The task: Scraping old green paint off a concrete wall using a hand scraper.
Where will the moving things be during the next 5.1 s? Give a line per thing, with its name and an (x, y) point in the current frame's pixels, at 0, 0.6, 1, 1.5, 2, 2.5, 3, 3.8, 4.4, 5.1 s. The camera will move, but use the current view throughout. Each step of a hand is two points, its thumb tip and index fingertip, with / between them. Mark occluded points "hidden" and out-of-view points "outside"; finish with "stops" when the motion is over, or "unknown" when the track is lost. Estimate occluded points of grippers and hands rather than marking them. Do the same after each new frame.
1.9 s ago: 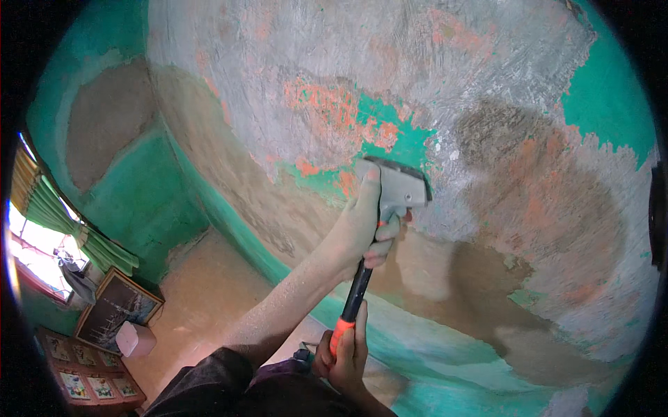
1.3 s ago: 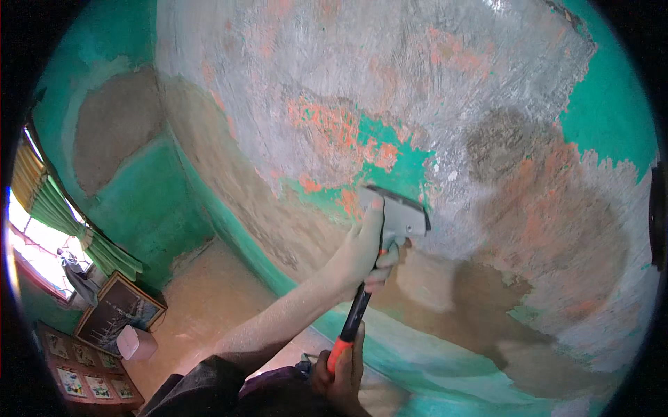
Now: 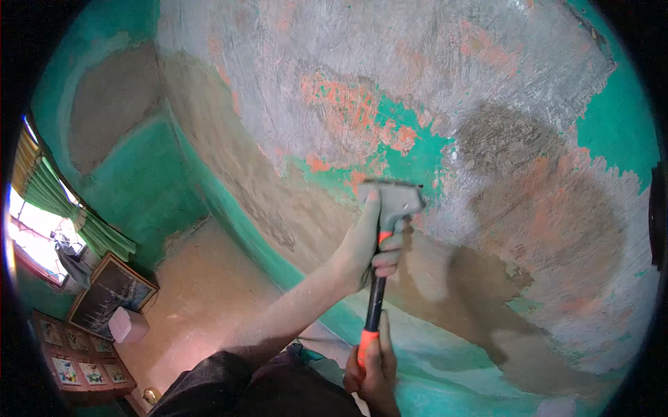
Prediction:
grey hand scraper with black and orange handle: (384, 237) (382, 232) (388, 236) (397, 245) (397, 244) (388, 230) (397, 220) (402, 244) (397, 234) (398, 217)
left hand: (370, 189)/(401, 228) (368, 194)/(393, 233) (369, 190)/(400, 231) (379, 194)/(405, 239) (381, 192)/(406, 238) (373, 184)/(401, 230) (390, 175)/(410, 228) (398, 193)/(413, 240) (393, 186)/(408, 232) (388, 169)/(412, 217)
right hand: (370, 340)/(378, 313) (367, 338)/(380, 311) (375, 346)/(385, 311) (372, 347)/(391, 315) (367, 342)/(383, 311) (363, 338)/(376, 307) (358, 328)/(373, 298) (369, 340)/(380, 309) (369, 340)/(381, 306) (375, 339)/(389, 304)

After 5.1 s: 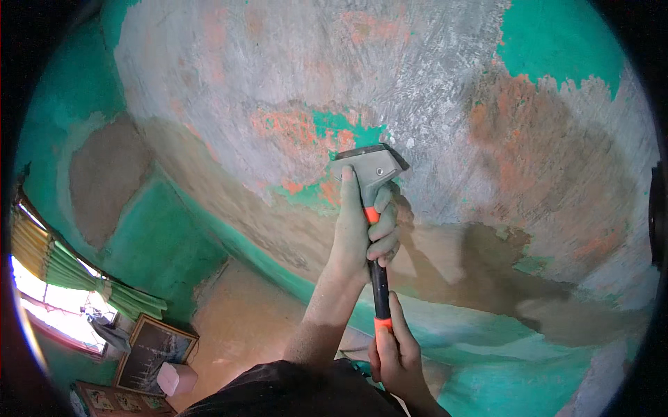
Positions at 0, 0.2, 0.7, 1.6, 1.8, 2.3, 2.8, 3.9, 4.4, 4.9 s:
grey hand scraper with black and orange handle: (373, 215) (378, 228) (381, 232) (371, 221) (376, 231) (379, 234) (387, 248) (392, 242) (397, 242) (400, 244)
left hand: (347, 174)/(382, 211) (354, 186)/(387, 224) (360, 182)/(388, 221) (352, 178)/(380, 216) unknown
right hand: (384, 334)/(394, 299) (385, 342)/(395, 308) (376, 343)/(388, 306) (367, 344)/(382, 305) (367, 348)/(381, 308) (371, 347)/(385, 309) (370, 346)/(385, 314) (373, 344)/(393, 310) (385, 344)/(399, 313) (385, 353)/(402, 319)

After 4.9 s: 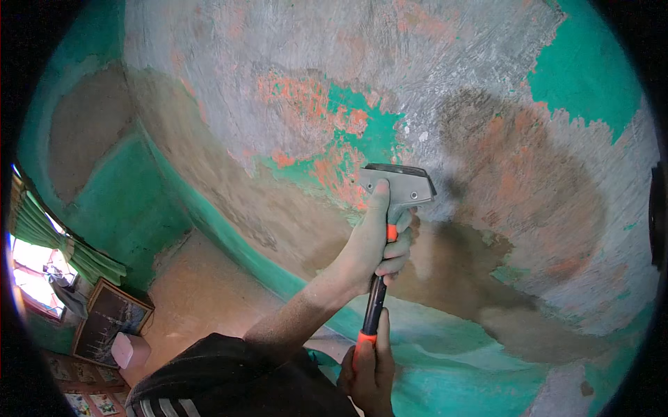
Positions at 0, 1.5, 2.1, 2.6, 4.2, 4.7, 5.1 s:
grey hand scraper with black and orange handle: (391, 232) (401, 224) (396, 217) (392, 215) (380, 196) (379, 198) (375, 201)
left hand: (376, 179)/(399, 227) (386, 165)/(407, 215) (379, 167)/(404, 215) (372, 155)/(399, 205) (359, 150)/(389, 198) (362, 155)/(392, 199) (354, 149)/(383, 191)
right hand: (363, 343)/(382, 309) (376, 336)/(393, 304) (382, 339)/(395, 299) (381, 335)/(396, 292) (381, 339)/(396, 294) (375, 335)/(385, 291) (368, 334)/(380, 291)

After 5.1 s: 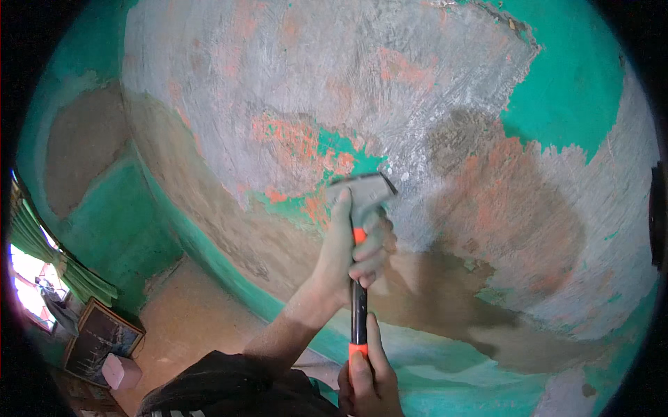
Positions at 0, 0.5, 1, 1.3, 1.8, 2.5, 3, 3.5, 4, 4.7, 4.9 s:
grey hand scraper with black and orange handle: (359, 236) (348, 226) (353, 260) (354, 271) (364, 268) (380, 266) (372, 267) (367, 255) (370, 254) (372, 243) (374, 248)
left hand: (339, 187)/(367, 226) (331, 182)/(356, 220) (334, 213)/(364, 253) (336, 227)/(370, 260) (349, 228)/(371, 270) (370, 224)/(391, 258) (361, 226)/(389, 258) (357, 214)/(384, 251) (361, 211)/(386, 249) (360, 202)/(385, 246) (365, 199)/(390, 245)
right hand: (358, 356)/(367, 317) (353, 349)/(364, 308) (338, 350)/(354, 324) (344, 353)/(357, 330) (348, 352)/(359, 328) unknown

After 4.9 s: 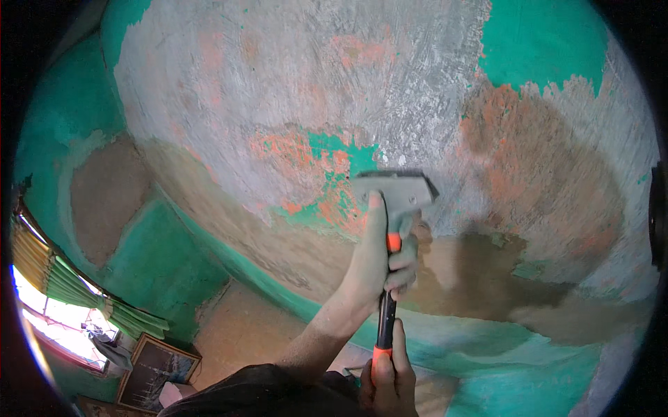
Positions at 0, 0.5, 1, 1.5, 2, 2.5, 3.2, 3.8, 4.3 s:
grey hand scraper with black and orange handle: (394, 243) (393, 252) (394, 237) (397, 225) (400, 243) (405, 252) (402, 246) (414, 259) (411, 254)
left hand: (372, 194)/(408, 237) (370, 194)/(403, 240) (370, 185)/(405, 229) (375, 183)/(413, 225) (381, 199)/(413, 241) (386, 210)/(416, 251) (385, 202)/(414, 245) (397, 208)/(426, 251) (397, 203)/(424, 248)
right hand: (382, 352)/(393, 316) (370, 357)/(390, 319) (379, 346)/(388, 307) (389, 354)/(400, 313) (385, 362)/(402, 325) (388, 357)/(402, 323) (387, 358)/(403, 321) (385, 369)/(406, 333) (392, 366)/(409, 326)

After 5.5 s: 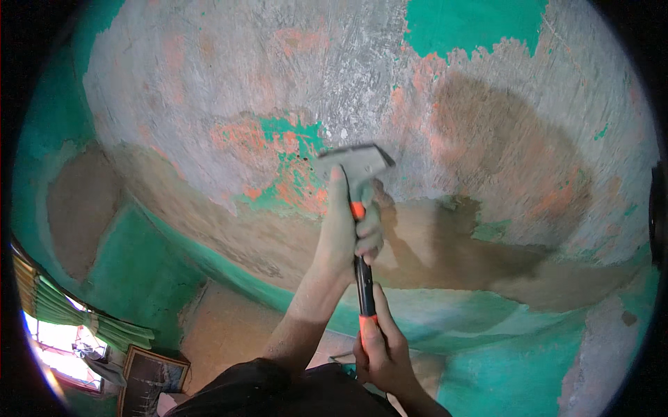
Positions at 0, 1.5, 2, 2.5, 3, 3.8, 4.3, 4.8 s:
grey hand scraper with black and orange handle: (358, 211) (358, 196) (364, 200) (363, 206) (366, 204) (359, 181) (374, 225) (383, 223)
left hand: (334, 170)/(369, 200) (336, 163)/(369, 195) (342, 160)/(376, 196) (343, 162)/(376, 199) (349, 157)/(380, 195) (338, 134)/(372, 173) (352, 181)/(382, 217) (359, 181)/(391, 214)
right hand: (368, 323)/(372, 286) (374, 321)/(376, 285) (369, 328)/(381, 289) (371, 327)/(380, 290) (371, 326)/(379, 284) (376, 317)/(385, 273) (382, 334)/(390, 301) (396, 330)/(395, 301)

